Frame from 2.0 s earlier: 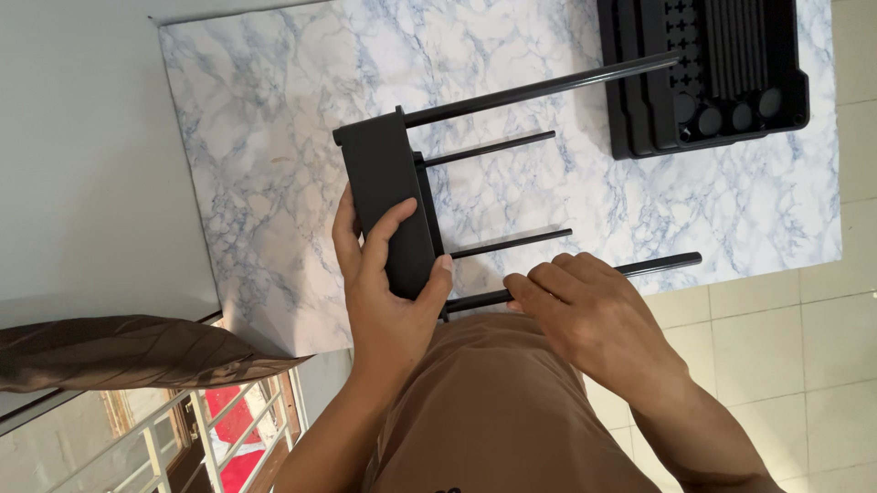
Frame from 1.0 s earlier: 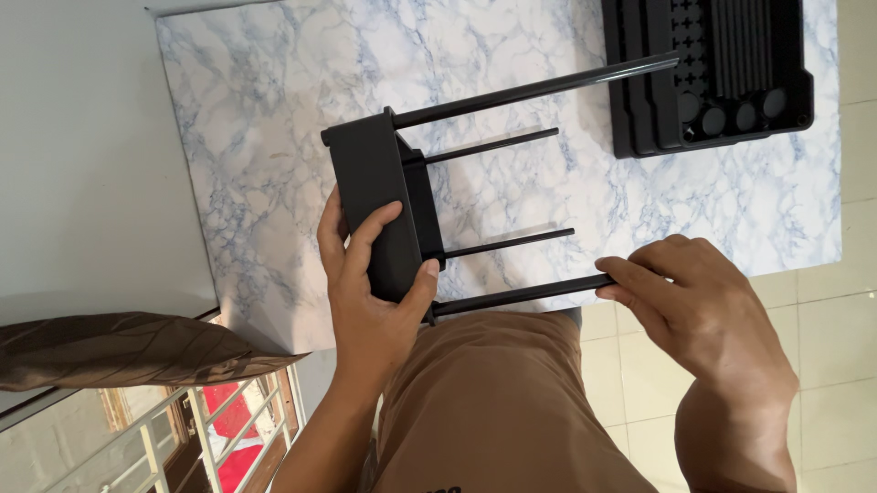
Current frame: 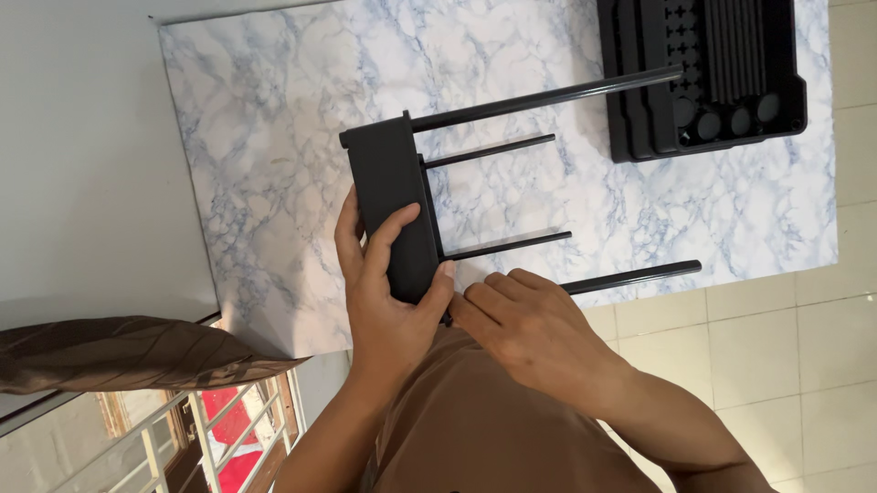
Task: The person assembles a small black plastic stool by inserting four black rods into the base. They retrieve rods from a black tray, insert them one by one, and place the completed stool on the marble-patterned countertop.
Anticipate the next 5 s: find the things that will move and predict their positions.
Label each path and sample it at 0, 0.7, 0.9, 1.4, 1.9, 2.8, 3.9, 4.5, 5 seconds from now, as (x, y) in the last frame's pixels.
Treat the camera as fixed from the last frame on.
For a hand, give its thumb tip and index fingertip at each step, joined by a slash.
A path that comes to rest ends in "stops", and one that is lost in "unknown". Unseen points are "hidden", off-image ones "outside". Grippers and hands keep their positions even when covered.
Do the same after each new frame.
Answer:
right hand: (477, 328)/(459, 307) (510, 310)/(513, 282) (510, 310)/(510, 280) (590, 288)/(600, 259) (590, 297)/(597, 263) (485, 333)/(460, 309) (547, 301)/(543, 267) (598, 294)/(595, 267) (482, 336)/(479, 299)

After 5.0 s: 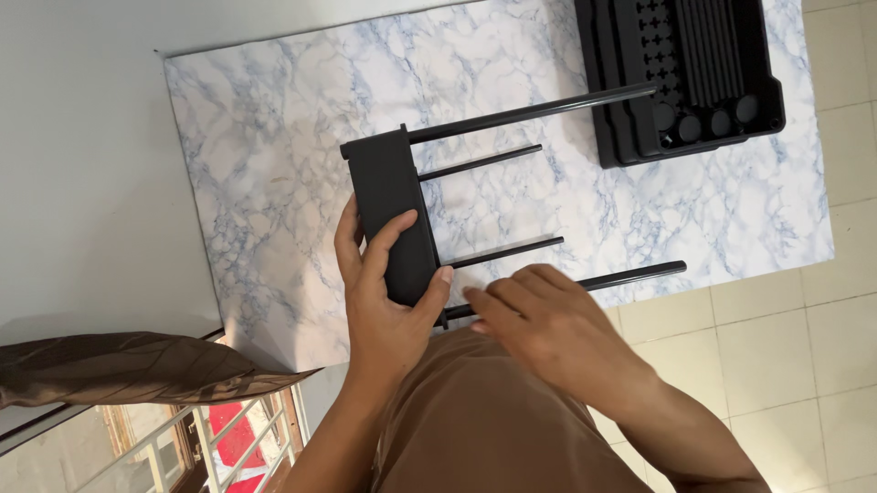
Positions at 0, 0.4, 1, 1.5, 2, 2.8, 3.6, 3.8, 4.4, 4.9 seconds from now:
black plastic stool with four rod legs: (396, 222) (402, 224) (395, 223) (393, 222) (394, 224) (390, 225) (426, 194) (421, 184) (400, 165) (353, 141)
left hand: (445, 271)/(416, 216) (453, 270)/(422, 218) (446, 272)/(414, 216) (443, 270)/(412, 215) (439, 271)/(407, 216) (420, 270)/(385, 220) (418, 275)/(342, 256) (427, 277)/(378, 251) (383, 269)/(376, 255) (338, 264)/(297, 252)
right hand: (478, 330)/(474, 294) (482, 330)/(460, 308) (518, 312)/(518, 282) (522, 311)/(519, 275) (561, 298)/(554, 276) (592, 290)/(598, 265) (440, 319)/(459, 242) (443, 306)/(460, 236) (434, 270)/(442, 225) (404, 237)/(403, 192)

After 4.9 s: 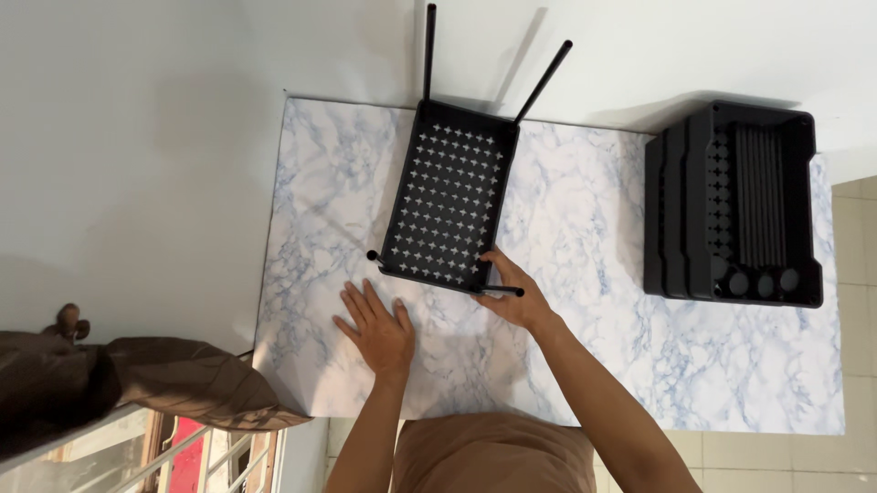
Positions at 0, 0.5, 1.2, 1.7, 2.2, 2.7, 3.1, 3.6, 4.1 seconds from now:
black plastic stool with four rod legs: (449, 197) (440, 178) (373, 171) (328, 168) (304, 167) (300, 165) (313, 160) stops
left hand: (398, 302)/(364, 281) (398, 296)/(362, 277) (397, 296)/(362, 278) (392, 297)/(359, 279) (392, 297)/(358, 280) (390, 296)/(355, 278) (394, 296)/(357, 274) (397, 296)/(358, 275) (435, 301)/(389, 284)
right hand: (471, 295)/(482, 254) (465, 280)/(475, 242) (411, 271)/(423, 242) (370, 269)/(378, 241) (350, 268)/(352, 242) (363, 264)/(360, 211) (425, 277)/(426, 243) (530, 322)/(539, 288) (624, 378)/(622, 350)

